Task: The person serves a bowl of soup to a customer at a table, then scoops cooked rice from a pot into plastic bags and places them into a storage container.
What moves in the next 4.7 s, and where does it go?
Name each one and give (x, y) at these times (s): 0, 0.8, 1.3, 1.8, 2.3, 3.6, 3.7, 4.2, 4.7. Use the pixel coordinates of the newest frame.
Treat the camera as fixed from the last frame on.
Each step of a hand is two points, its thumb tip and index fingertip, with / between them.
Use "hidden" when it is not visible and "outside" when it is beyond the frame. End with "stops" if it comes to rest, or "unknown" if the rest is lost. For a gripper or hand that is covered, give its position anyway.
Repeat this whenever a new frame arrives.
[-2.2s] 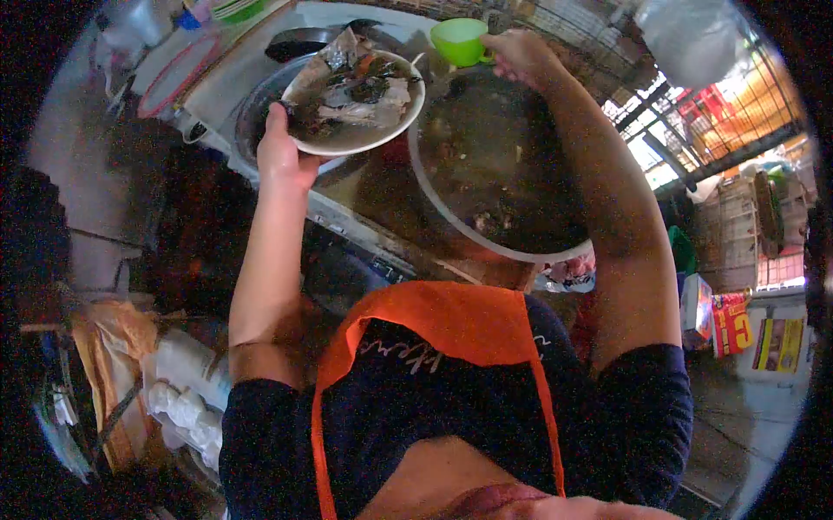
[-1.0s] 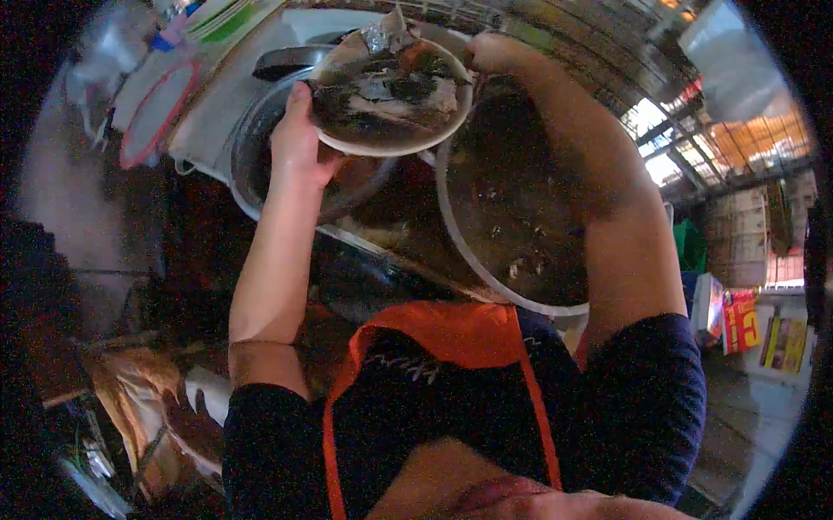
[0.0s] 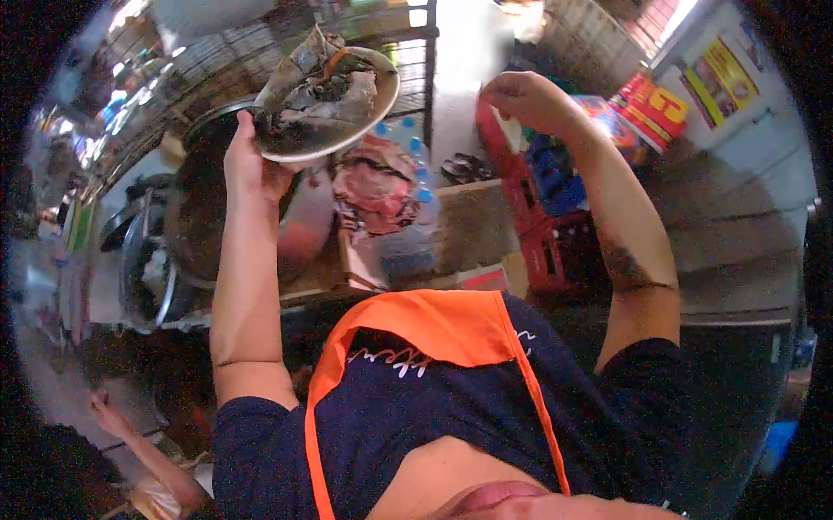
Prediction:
white bowl of fish soup: (325, 104) (552, 80) (466, 4) outside outside outside outside outside outside
left hand: (244, 112)/(283, 103) (491, 62)/(508, 70) (430, 8)/(452, 16) outside outside outside outside outside outside
right hand: (491, 101)/(487, 103) (580, 93)/(572, 94) (506, 24)/(505, 27) outside outside outside outside outside outside

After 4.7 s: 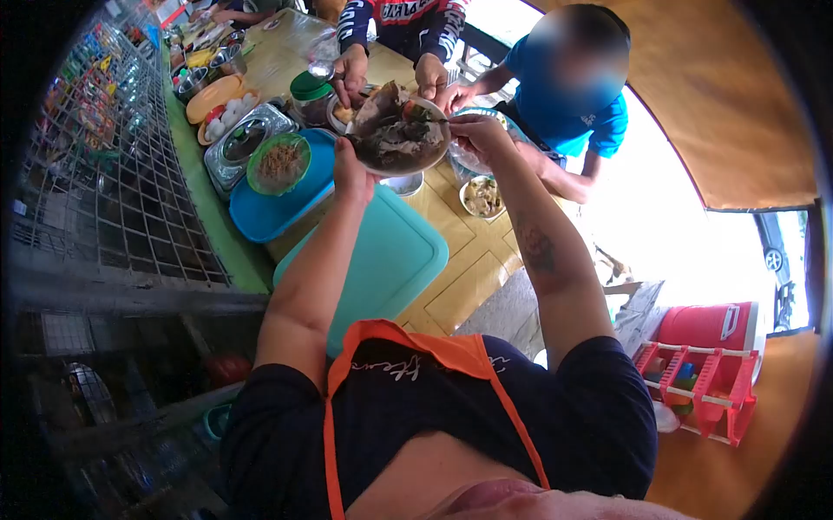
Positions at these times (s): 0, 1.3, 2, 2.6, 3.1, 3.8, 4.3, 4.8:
white bowl of fish soup: (398, 135) (359, 57) (301, 68) stops
black tongs: (375, 118) (375, 118) (375, 118) (337, 154) (242, 200) (253, 197) (262, 207) (262, 207)
left hand: (344, 137)/(362, 131) (323, 52)/(346, 56) (366, 156)/(367, 157) (349, 167)/(354, 165) (259, 212)/(258, 215) (270, 221)/(247, 214) (290, 237)/(266, 228) (287, 233)/(266, 223)
right hand: (447, 126)/(445, 125) (431, 108)/(428, 101) (423, 157)/(442, 148) (364, 178)/(367, 167) (392, 219)/(390, 195) (398, 134)/(400, 138) (405, 143)/(405, 147) (420, 145)/(430, 155)

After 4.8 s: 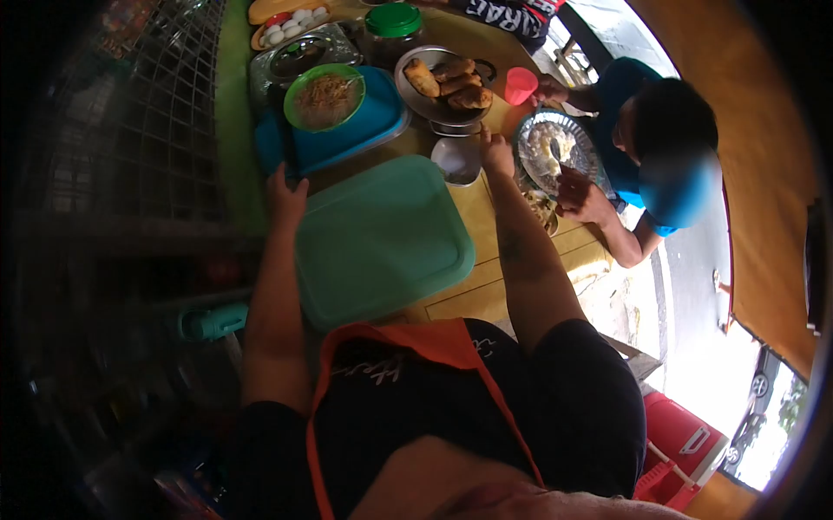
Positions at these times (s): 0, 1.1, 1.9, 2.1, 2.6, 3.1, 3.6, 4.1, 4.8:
small white bowl: (457, 160) (410, 184) (312, 235) (312, 235) (312, 235) (312, 235) (312, 235) hidden hidden
mint green tray: (381, 242) (376, 243) (374, 242) (366, 229) (361, 222) stops
left hand: (305, 179)/(284, 162) (296, 266)/(291, 258) (304, 278)/(298, 266) (298, 262)/(294, 251) (279, 286)/(285, 280) (261, 408)/(254, 402) (248, 436)/(244, 431) (217, 439)/(215, 439) (166, 488)/(167, 492)
right hand: (487, 127)/(493, 140) (432, 187)/(435, 177) (449, 262)/(461, 251) (448, 252)/(459, 237) (471, 250)/(471, 249) (342, 335)/(331, 328) (258, 381)/(259, 370) (216, 349)/(219, 346) (179, 435)/(180, 434)

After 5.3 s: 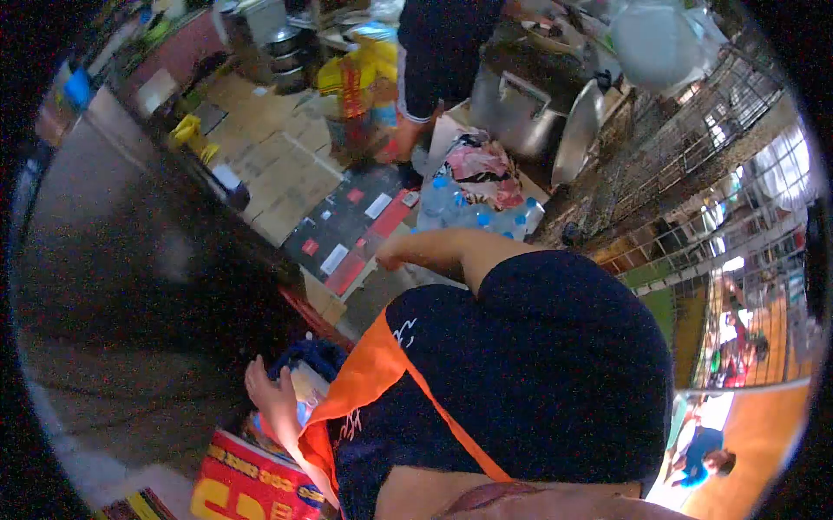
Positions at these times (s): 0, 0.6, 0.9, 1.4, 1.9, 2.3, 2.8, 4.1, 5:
yellow rice sack: (351, 104) (351, 104) (351, 104) (351, 104) (351, 104) (351, 104) (351, 104) (351, 104) (331, 99)
green measuring cup: hidden hidden hidden hidden (307, 45) (311, 43) (320, 54) (337, 88) (337, 88)
left hand: (283, 372)/(258, 357) (270, 266)/(253, 252) (262, 215)/(256, 200) (222, 109)/(215, 88) (234, 82)/(235, 72) (236, 68)/(234, 56) (248, 51)/(255, 42) (278, 45)/(287, 39) (311, 82)/(308, 88)
right hand: (394, 268)/(393, 265) (384, 237)/(387, 234) (351, 199)/(356, 197) (336, 137)/(344, 138) (358, 140)/(363, 142) (327, 70)/(330, 72) (315, 77)/(319, 80) (317, 80)/(325, 84) (353, 84)/(361, 89)

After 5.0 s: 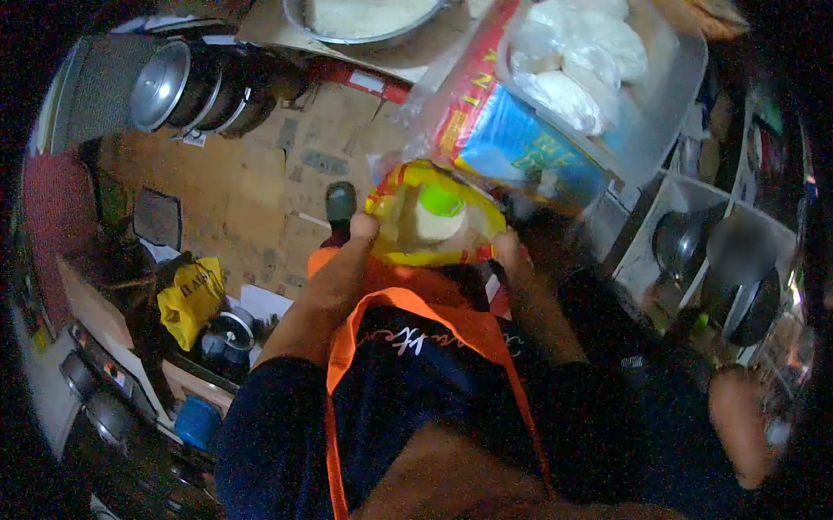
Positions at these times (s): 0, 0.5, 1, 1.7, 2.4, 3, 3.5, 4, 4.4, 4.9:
yellow rice sack: (435, 218) (405, 208) (381, 160) (306, 95) stops
left hand: (387, 213)/(378, 211) (348, 183)/(359, 196) (336, 101)/(353, 111) (286, 164)/(290, 140) (492, 80)/(496, 73) (602, 88)/(582, 81) (634, 108)/(609, 93) (619, 194)/(613, 168) (678, 258)/(653, 234) (185, 57)/(202, 71)
right hand: (492, 224)/(506, 223) (447, 205)/(459, 207) (435, 201)/(442, 206) (730, 310)/(694, 296) (730, 260)/(731, 258) (772, 290)/(772, 300) (717, 395)/(726, 388) (708, 361)/(714, 359) (726, 332)/(727, 334) unknown

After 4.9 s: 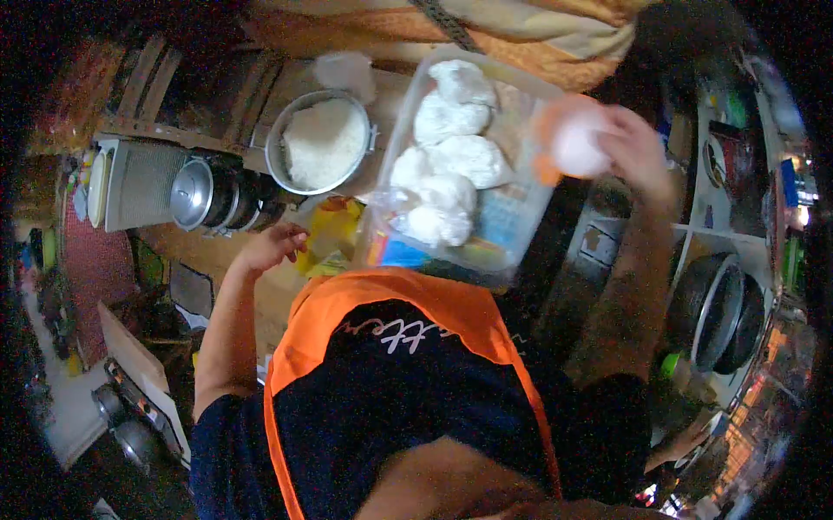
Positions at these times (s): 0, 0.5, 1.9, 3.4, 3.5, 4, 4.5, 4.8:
orange rice scoop with pink cup: (574, 139) (296, 131) (277, 128) (315, 83) (321, 82) (316, 86) (315, 85) (276, 117)
metal pot of cooked rice: (320, 142) (320, 142) (330, 121) (323, 121) (322, 121) (327, 123) stops
left hand: (289, 231)/(292, 232) (209, 172)/(215, 173) (257, 155)/(259, 159) (252, 144)/(250, 152) (250, 144)/(249, 151) (253, 148)/(256, 151) stops
right hand: (590, 130)/(588, 111) (292, 117)/(305, 109) (269, 138)/(286, 136) (304, 110)/(309, 111) (308, 109)/(313, 108) (304, 104)/(307, 103) (306, 97)/(309, 98) (281, 134)/(283, 136)

